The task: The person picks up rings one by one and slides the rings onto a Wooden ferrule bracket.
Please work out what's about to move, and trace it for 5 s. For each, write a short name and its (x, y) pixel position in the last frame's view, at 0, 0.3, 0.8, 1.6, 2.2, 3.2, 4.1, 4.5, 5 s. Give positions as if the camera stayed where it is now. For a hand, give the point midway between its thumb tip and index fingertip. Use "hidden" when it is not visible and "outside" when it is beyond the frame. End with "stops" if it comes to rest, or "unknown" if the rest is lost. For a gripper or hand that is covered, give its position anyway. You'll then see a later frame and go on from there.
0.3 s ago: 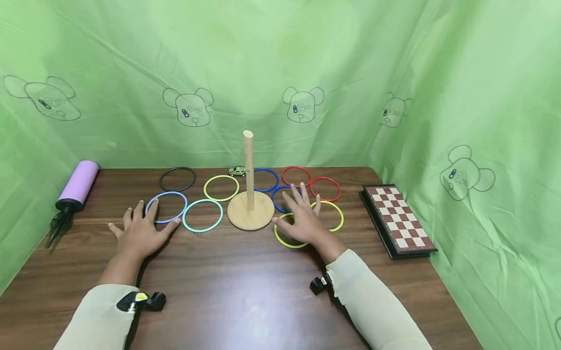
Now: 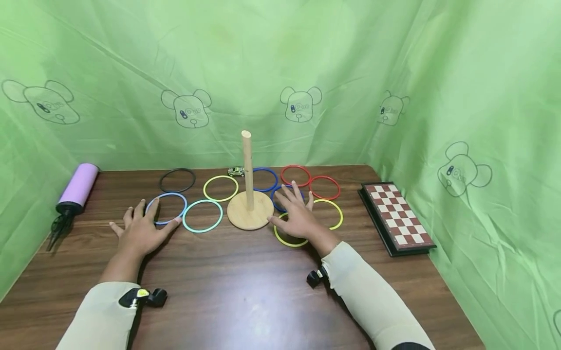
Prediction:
black ring: (177, 181) (177, 181) (177, 181) (177, 181) (179, 181) (183, 175) (197, 152) (208, 136) (235, 144)
left hand: (162, 208) (159, 199) (165, 185) (177, 181) (177, 181) (180, 176) (191, 158) (200, 141) (227, 150)

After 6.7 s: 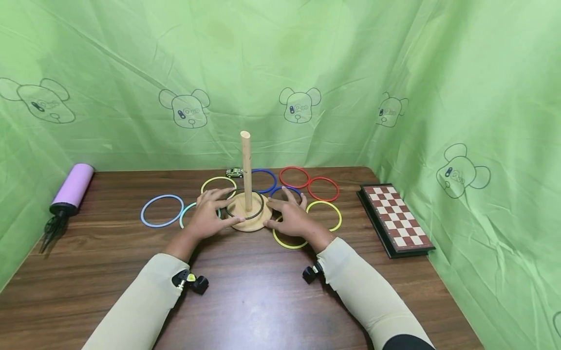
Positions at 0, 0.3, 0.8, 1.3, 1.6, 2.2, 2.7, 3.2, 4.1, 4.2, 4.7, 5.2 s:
turquoise ring: (200, 218) (200, 218) (200, 218) (200, 218) (200, 218) (200, 218) (200, 218) (200, 217) (199, 212) (199, 212) (202, 204) (198, 180)
left hand: (237, 209) (237, 212) (238, 214) (240, 214) (239, 214) (222, 212) (203, 219) (200, 222) (198, 217) (197, 216) (200, 207) (197, 183)

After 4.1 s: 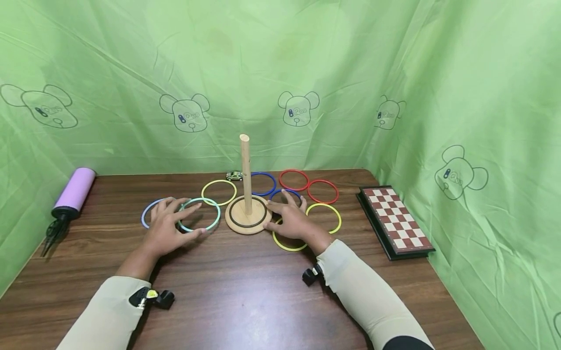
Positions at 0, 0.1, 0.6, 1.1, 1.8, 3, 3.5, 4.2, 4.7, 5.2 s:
turquoise ring: (199, 215) (200, 214) (202, 206) (198, 183) (204, 150) (239, 154) (244, 181) (244, 201) (246, 206) (248, 210)
left hand: (198, 219) (197, 218) (200, 210) (197, 186) (201, 154) (235, 155) (239, 180) (241, 201) (243, 208) (243, 211)

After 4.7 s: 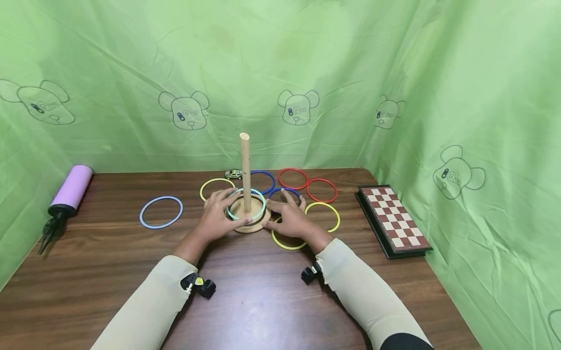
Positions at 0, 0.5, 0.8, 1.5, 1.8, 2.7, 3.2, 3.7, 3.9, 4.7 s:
left hand: (242, 206) (243, 209) (244, 212) (245, 213) (245, 214) (217, 194) stops

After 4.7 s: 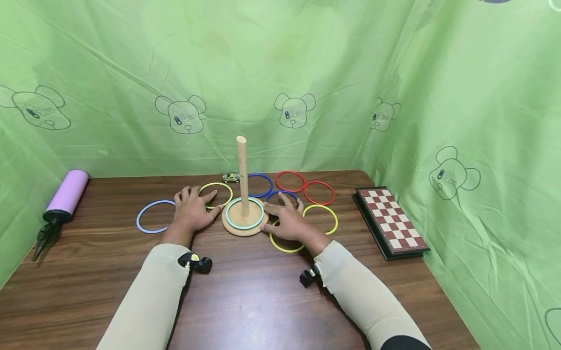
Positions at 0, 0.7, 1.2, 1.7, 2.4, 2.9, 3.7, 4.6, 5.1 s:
pale yellow ring: (215, 195) (212, 191) (208, 187) (204, 174) (202, 160) (200, 146) (236, 156) (244, 199) (246, 205)
left hand: (215, 197) (210, 194) (206, 191) (201, 179) (198, 165) (193, 151) (229, 160) (239, 204) (240, 211)

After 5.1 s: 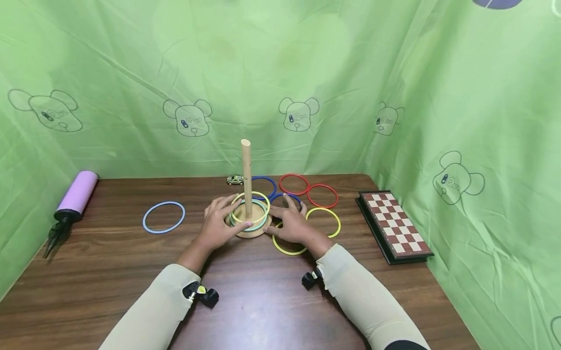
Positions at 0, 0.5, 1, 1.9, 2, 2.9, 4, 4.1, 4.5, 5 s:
left hand: (243, 212) (244, 218) (243, 219) (242, 220) (242, 220) (244, 220) (212, 221) (206, 221) (178, 215) (166, 217)

